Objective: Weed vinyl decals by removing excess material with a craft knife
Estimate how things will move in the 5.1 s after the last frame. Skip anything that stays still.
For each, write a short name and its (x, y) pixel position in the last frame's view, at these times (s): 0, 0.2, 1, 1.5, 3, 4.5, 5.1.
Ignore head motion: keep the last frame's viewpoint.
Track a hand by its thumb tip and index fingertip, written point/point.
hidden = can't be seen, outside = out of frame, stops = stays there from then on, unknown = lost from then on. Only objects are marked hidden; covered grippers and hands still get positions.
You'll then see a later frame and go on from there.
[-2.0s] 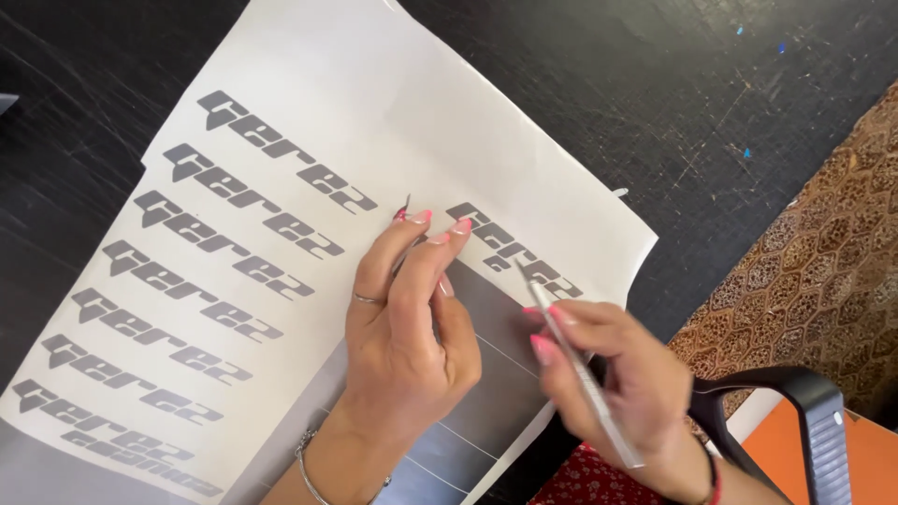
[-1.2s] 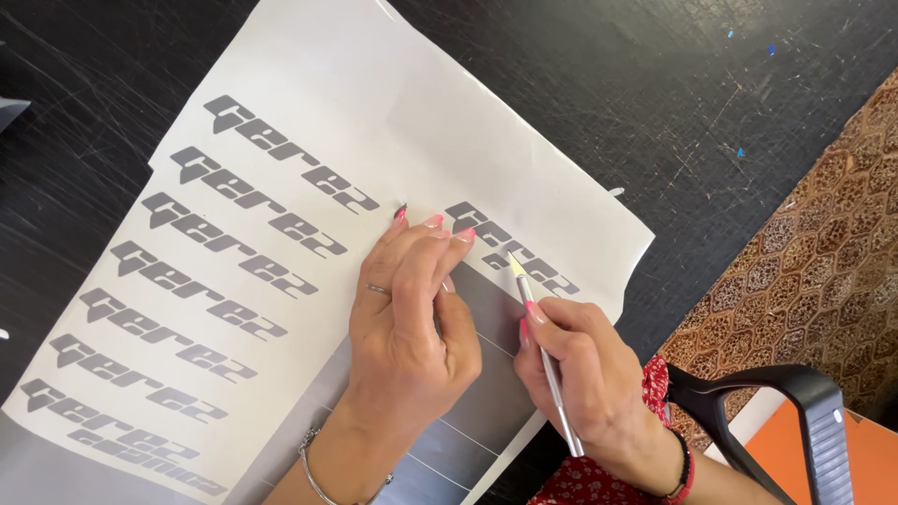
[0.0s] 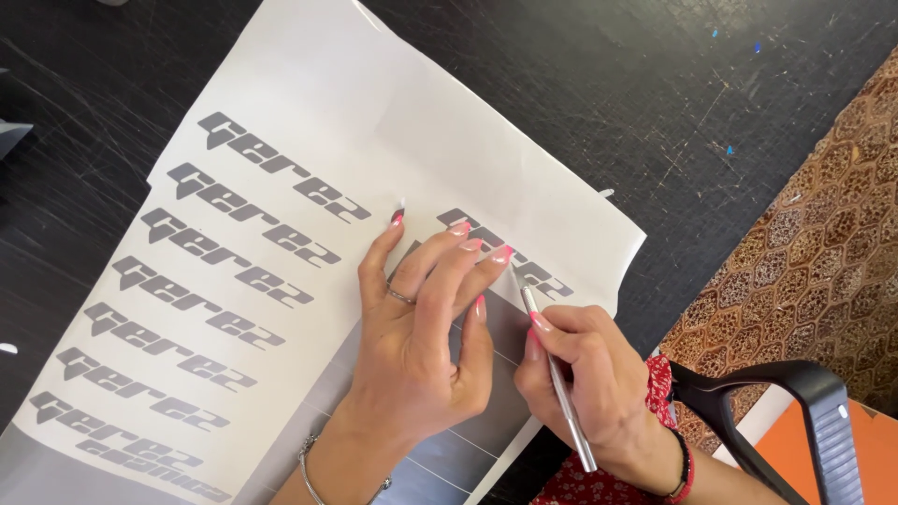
silver craft knife: (556, 373) (558, 371) (561, 362) (562, 358) (561, 355) (563, 366) (583, 367)
left hand: (465, 295)/(479, 254) (468, 298)/(480, 255) (449, 287)/(454, 245) (450, 293)/(467, 247) (431, 288)/(445, 244) (456, 288)/(481, 248) (479, 304)/(512, 257)
right hand: (536, 335)/(542, 331) (538, 334)/(545, 328) (536, 328)/(545, 315) (537, 318)/(544, 319) (533, 318)/(534, 322) (544, 329)/(542, 315) (561, 325)/(567, 325)

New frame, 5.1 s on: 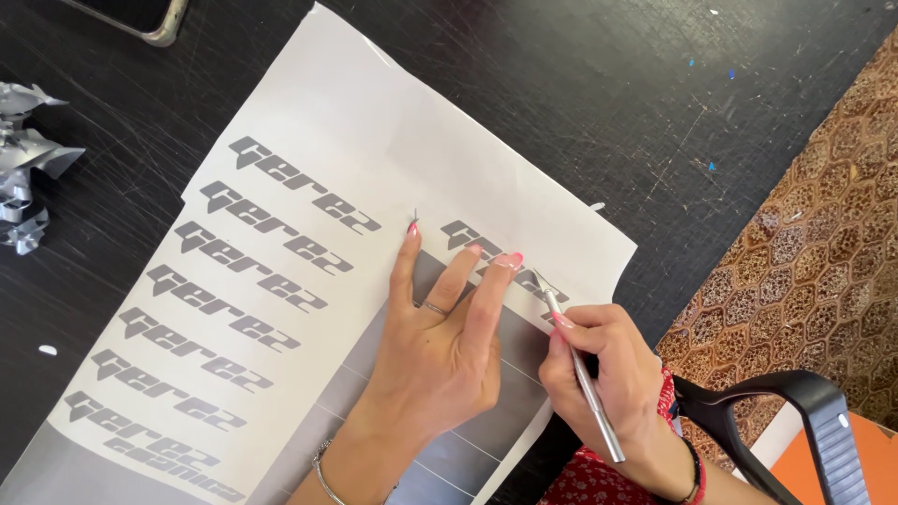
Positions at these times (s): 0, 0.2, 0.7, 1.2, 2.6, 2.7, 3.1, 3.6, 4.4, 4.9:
silver craft knife: (579, 369) (577, 369) (574, 366) (591, 361) (584, 313) (586, 311) (611, 296) (644, 333) (548, 345) (544, 352)
small silver vinyl scrap: (414, 220) (412, 221) (413, 222) (419, 222) (400, 259) (384, 258) (362, 238) (352, 233) (336, 225) (335, 225)
left hand: (479, 307)/(508, 262) (462, 296)/(478, 252) (455, 294)/(477, 255) (487, 313)/(521, 275) (459, 315)/(470, 280) (451, 307)/(461, 279) (418, 292)/(440, 247) (441, 292)/(433, 229) (406, 296)/(416, 242) (401, 288)/(415, 244)
right hand: (558, 329)/(563, 329) (554, 333)/(558, 327) (553, 329)/(554, 328) (567, 332)/(569, 319) (546, 276)/(537, 262) (548, 273)/(539, 260) (579, 253)/(568, 231) (601, 262)/(588, 221) (518, 315)/(515, 301) (517, 317)/(515, 302)

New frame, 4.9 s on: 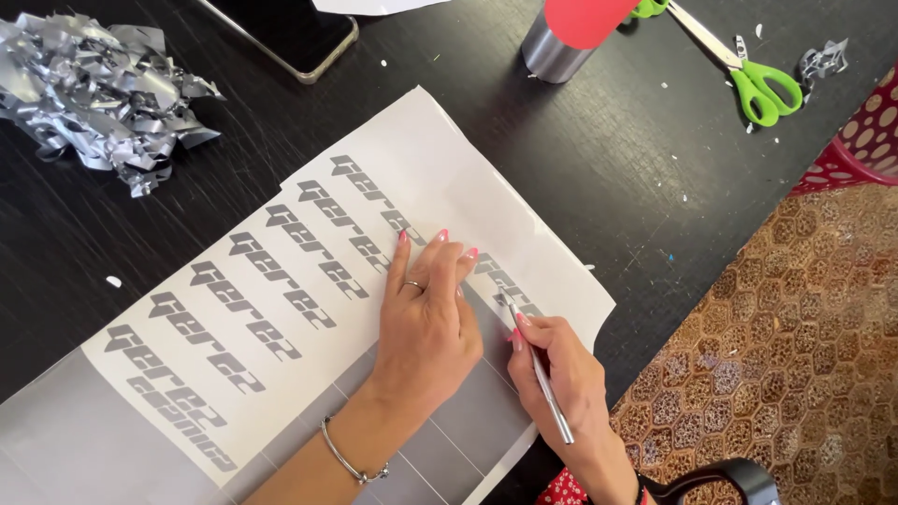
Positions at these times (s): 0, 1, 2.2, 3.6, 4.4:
silver craft knife: (540, 375) (541, 371) (548, 373) (641, 432) (694, 424)
small silver vinyl scrap: (406, 229) (424, 230) (430, 231) (591, 388) (635, 435)
left hand: (440, 292)/(465, 254) (455, 310)/(483, 262) (462, 310)/(496, 271) (517, 378)/(526, 313) outside/(645, 458)
right hand: (521, 342)/(521, 328) (519, 341)/(521, 329) (524, 339)/(528, 329) (543, 402)/(622, 383) (640, 406)/(652, 378)

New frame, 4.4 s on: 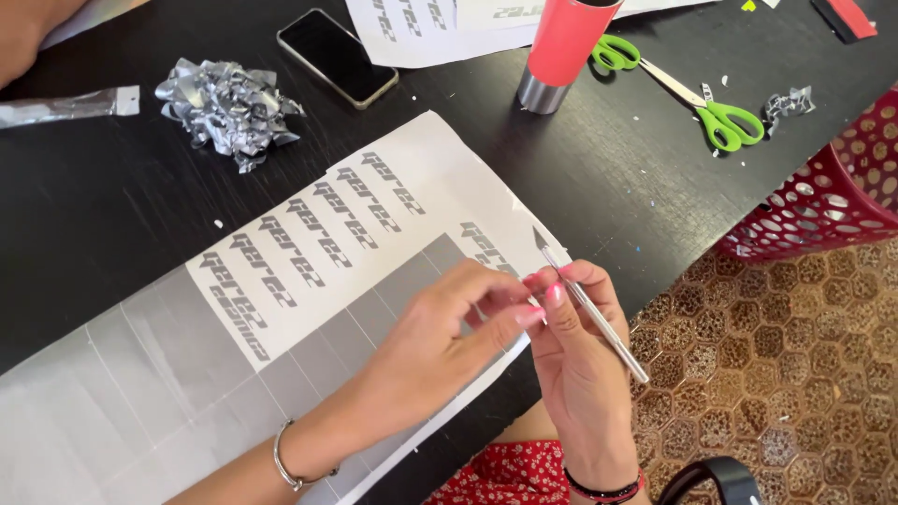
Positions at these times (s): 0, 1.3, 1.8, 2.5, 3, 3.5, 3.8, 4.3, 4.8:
silver craft knife: (592, 309) (594, 398) (630, 380) (717, 333) (505, 200) (503, 197) (501, 202) (503, 195) (504, 194)
left hand: (531, 312)/(537, 302) (266, 188)/(260, 224) (366, 266)/(383, 262) (441, 290)/(425, 254) (445, 290)/(421, 243) (450, 271)/(445, 233) (449, 249)/(450, 227) (443, 239)/(445, 227) (445, 242)/(449, 222)
right hand: (553, 292)/(565, 277) (586, 369)/(578, 365) unknown

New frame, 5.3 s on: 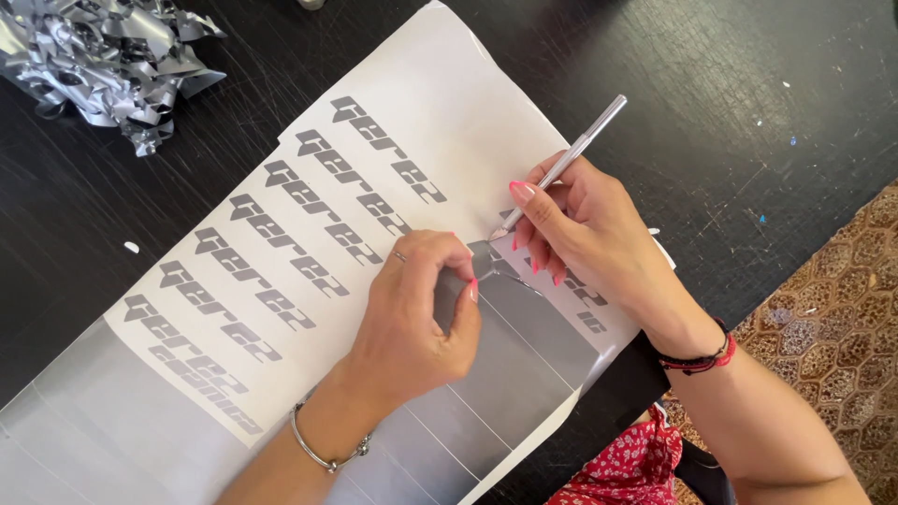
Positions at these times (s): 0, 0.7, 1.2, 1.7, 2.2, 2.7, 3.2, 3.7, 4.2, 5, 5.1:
silver craft knife: (564, 163) (558, 165) (561, 165) (623, 319) (657, 339) (608, 372) (586, 368) (586, 372) (647, 333) (641, 340) (641, 338)
silver excess vinyl strip: (533, 317) (533, 325) (536, 327) (537, 328) (551, 326) (539, 324) (530, 318) (528, 317) (547, 326) stops
left hand: (465, 280)/(471, 262) (468, 292)/(468, 285) (481, 298)/(496, 280) (478, 265)/(497, 288) (509, 266)/(521, 266) (502, 266)/(520, 278) (491, 264)/(518, 282) (518, 268)/(515, 283) (497, 281)/(504, 291) (493, 289)/(503, 299) (490, 292)/(504, 301)
right hand: (515, 185)/(517, 202) (515, 191)/(516, 209) (517, 191)/(518, 208) (568, 306)/(574, 290) (601, 317)/(608, 326) (567, 335)/(585, 339) (555, 331)/(572, 341) (552, 337)/(577, 350) (592, 313)/(588, 310) (588, 316)/(589, 321) (587, 315)/(589, 321)

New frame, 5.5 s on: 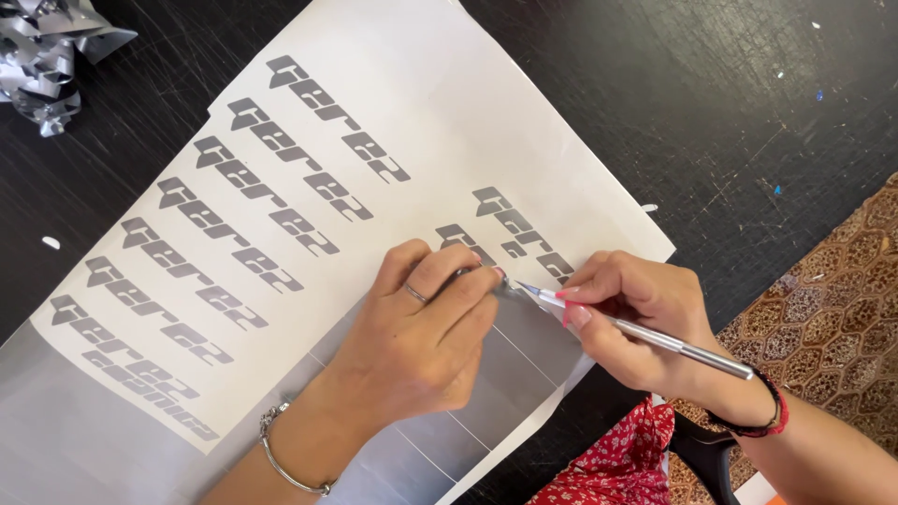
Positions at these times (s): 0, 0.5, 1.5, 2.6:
left hand: (466, 303)/(476, 314) (478, 310)/(481, 319) (477, 318)/(481, 320) (473, 324)/(474, 337)

